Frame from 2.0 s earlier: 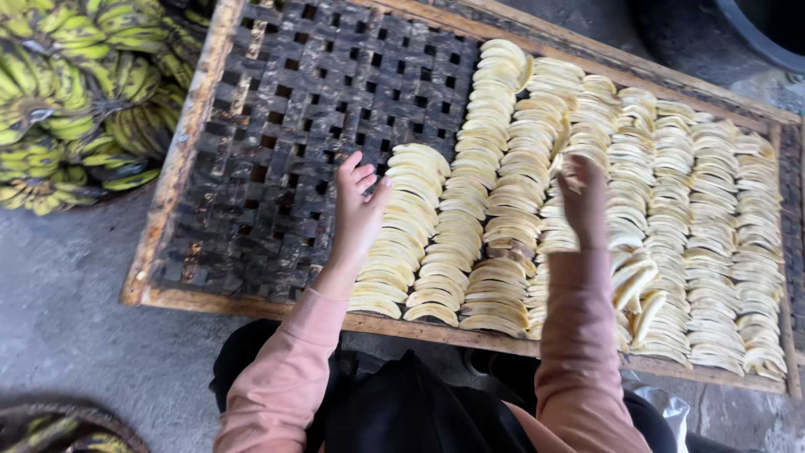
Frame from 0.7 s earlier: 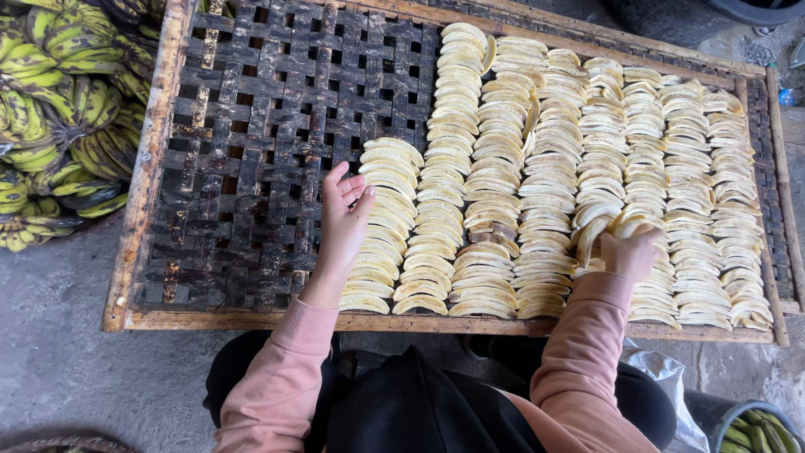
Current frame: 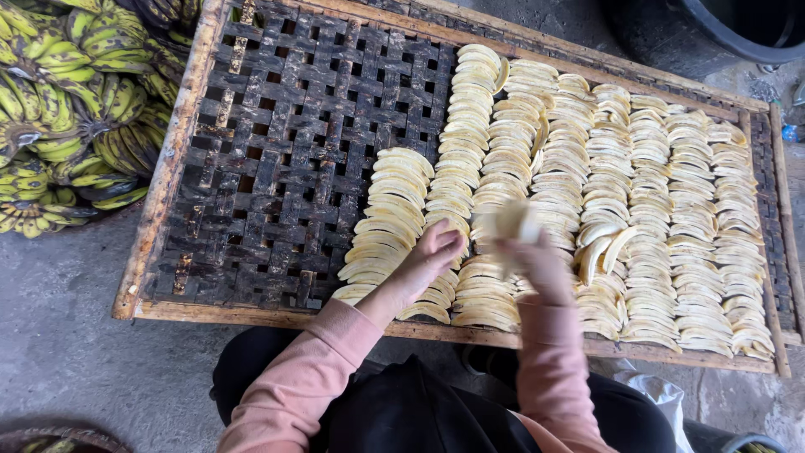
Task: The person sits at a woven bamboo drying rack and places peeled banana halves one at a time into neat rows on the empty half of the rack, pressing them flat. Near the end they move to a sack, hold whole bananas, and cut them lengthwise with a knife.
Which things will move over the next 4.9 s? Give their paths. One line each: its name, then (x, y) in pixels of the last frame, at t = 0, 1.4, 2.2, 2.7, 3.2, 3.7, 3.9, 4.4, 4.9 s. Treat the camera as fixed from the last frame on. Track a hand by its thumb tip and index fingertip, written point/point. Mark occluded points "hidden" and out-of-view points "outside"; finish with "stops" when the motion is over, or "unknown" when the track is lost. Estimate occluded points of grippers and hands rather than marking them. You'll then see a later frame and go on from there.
handful of peeled banana slices: (513, 224) (350, 195) (345, 196) (363, 202) (366, 198) (362, 195) (362, 195) (361, 194) (356, 194)
left hand: (458, 238)/(447, 218) (364, 186)/(347, 172) (363, 184)/(342, 172) (378, 188)/(375, 174) (371, 182)/(372, 175) (358, 178)/(365, 169) (359, 179)/(364, 170) (358, 180)/(362, 169) (370, 182)/(360, 170)
right hand: (506, 243)/(516, 216) (371, 193)/(349, 168) (423, 126)/(415, 115) (369, 179)/(353, 171) (396, 152)/(389, 146) (419, 123)/(414, 115) (402, 126)/(395, 111) (409, 114)/(409, 104) (369, 175)/(357, 167)

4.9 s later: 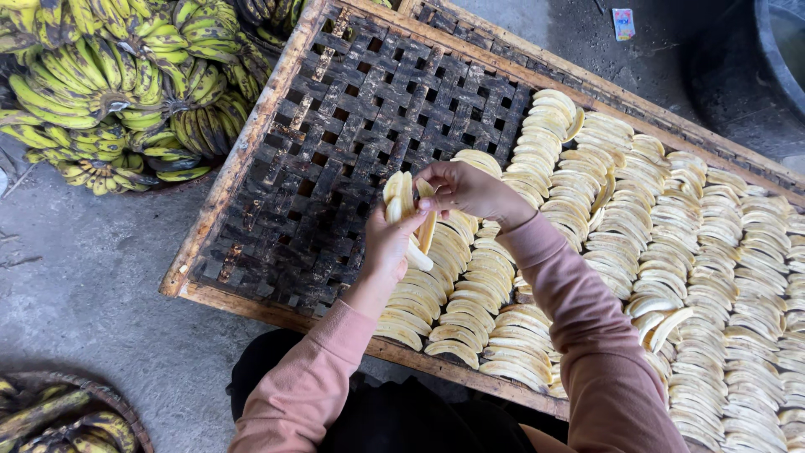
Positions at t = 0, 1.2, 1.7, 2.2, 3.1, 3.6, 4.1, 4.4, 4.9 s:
handful of peeled banana slices: (406, 216) (404, 226) (410, 214) (413, 207) (416, 200) hidden hidden hidden hidden
left hand: (421, 206)/(413, 192) (392, 199)/(397, 196) (404, 206)/(396, 194) (414, 205)/(409, 192) (414, 207)/(405, 188) (420, 212)/(401, 193) (409, 205)/(389, 187) (395, 210)/(383, 192) (419, 231)/(409, 211)
right hand: (423, 200)/(413, 189) (464, 121)/(460, 115) (489, 136)/(491, 127) (474, 143)/(476, 135) (484, 124)/(482, 113) (436, 200)/(423, 195) (495, 110)/(495, 101) (685, 241)/(687, 238) (617, 317)/(668, 313)

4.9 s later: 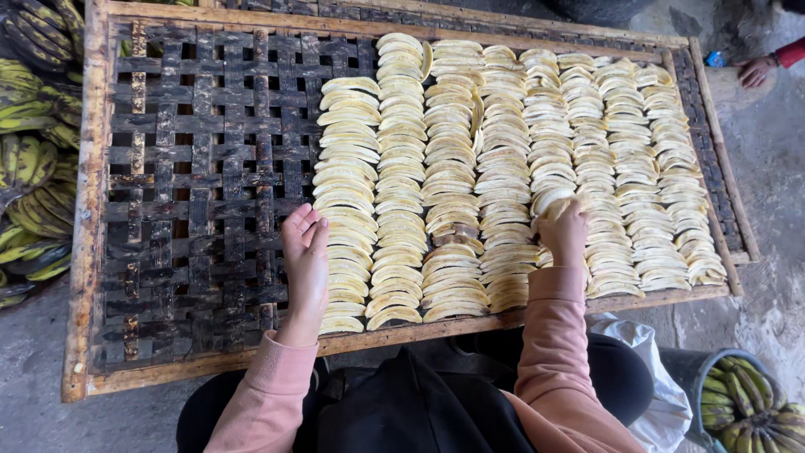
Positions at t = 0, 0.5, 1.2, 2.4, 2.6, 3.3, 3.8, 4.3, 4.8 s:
handful of peeled banana slices: (555, 205) (568, 210) (535, 161) (238, 199) (240, 196) (218, 200) (221, 206) (204, 205) (244, 181)
left hand: (326, 220)/(310, 205) (558, 180)/(552, 165) (497, 158)/(502, 155) (248, 206)/(234, 198) (257, 200)/(238, 191) (255, 195)/(225, 193) (245, 198)/(223, 202) (226, 198)/(225, 195) (269, 194)/(270, 183)
right hand: (539, 217)/(577, 196) (556, 184)/(587, 192) (528, 139)/(529, 133) (334, 70)/(330, 60) (318, 73)/(315, 68) (311, 49)/(306, 45) (293, 191)/(259, 148) (311, 87)/(289, 68) (335, 49)/(335, 42)

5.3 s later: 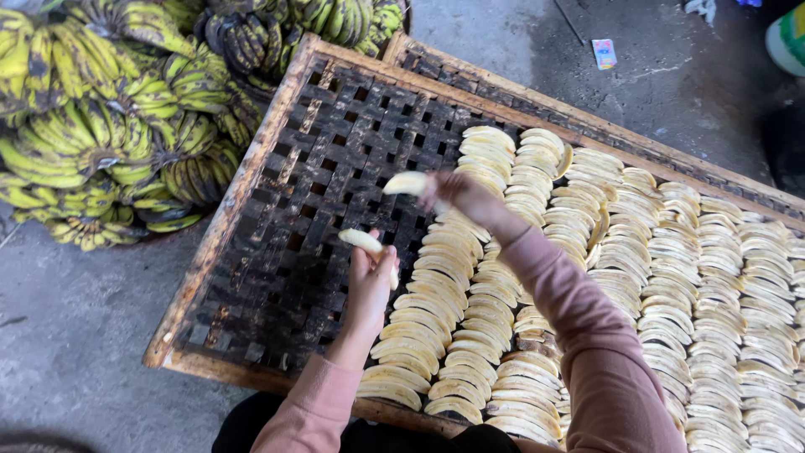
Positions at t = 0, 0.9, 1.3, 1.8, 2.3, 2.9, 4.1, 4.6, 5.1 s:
handful of peeled banana slices: (369, 249) (392, 242) (481, 113) (488, 116) hidden hidden hidden hidden hidden
left hand: (394, 251)/(383, 237) (397, 253)/(365, 220) (469, 147)/(454, 97) (489, 124)/(472, 74) (339, 238)/(301, 186) outside outside unknown
right hand: (429, 190)/(414, 180) (401, 229)/(385, 221) (492, 95)/(494, 87) (490, 98)/(491, 92) (463, 170)/(477, 149) (420, 312)/(436, 285) outside outside outside

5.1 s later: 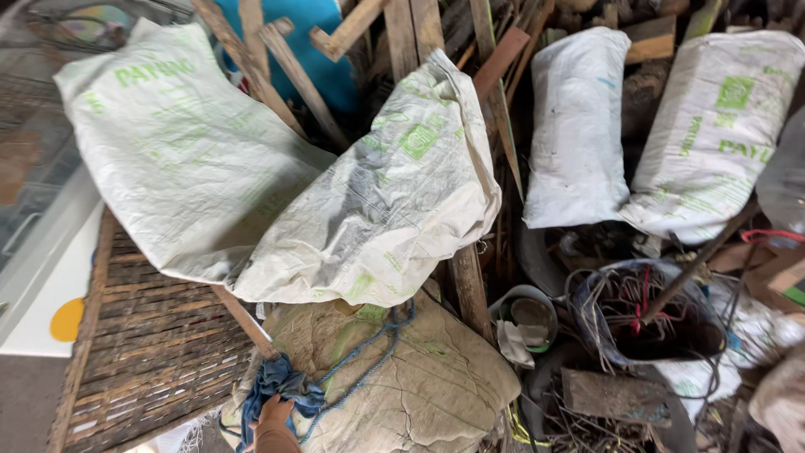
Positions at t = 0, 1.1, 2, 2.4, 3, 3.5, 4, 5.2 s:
blue cloth rag: (277, 393) outside outside outside outside hidden hidden hidden
left hand: (302, 383)/(281, 378) outside outside outside outside outside outside outside
right hand: (590, 448)/(607, 435) outside outside outside outside outside outside unknown

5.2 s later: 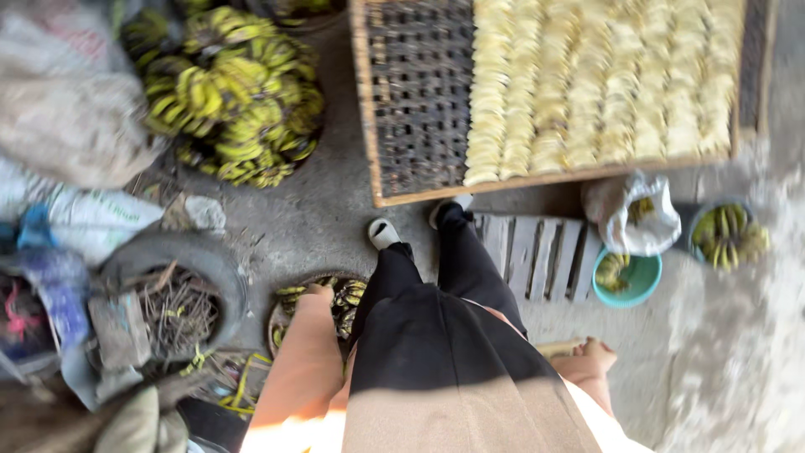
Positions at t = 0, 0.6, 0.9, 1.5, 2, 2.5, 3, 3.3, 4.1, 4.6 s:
kitchen knife: hidden hidden hidden hidden hidden hidden (642, 220) (648, 292) (633, 273) (630, 254)
left hand: (335, 278)/(319, 282) (437, 142)/(427, 127) (483, 135)/(482, 118) (546, 88)/(547, 74) (677, 182)/(686, 176) (636, 198)/(643, 190) (667, 178)/(672, 172) (656, 194)/(662, 189) (654, 210)/(660, 207) (645, 233)/(641, 233)
right hand: (589, 330)/(606, 335) (567, 357)/(569, 360) (590, 317)/(597, 319) (752, 186)/(760, 186) (629, 288)/(633, 291) (626, 206)/(626, 212) (637, 209)/(640, 215) (635, 272)/(638, 276) (616, 265)/(627, 275) (622, 247)/(637, 250)

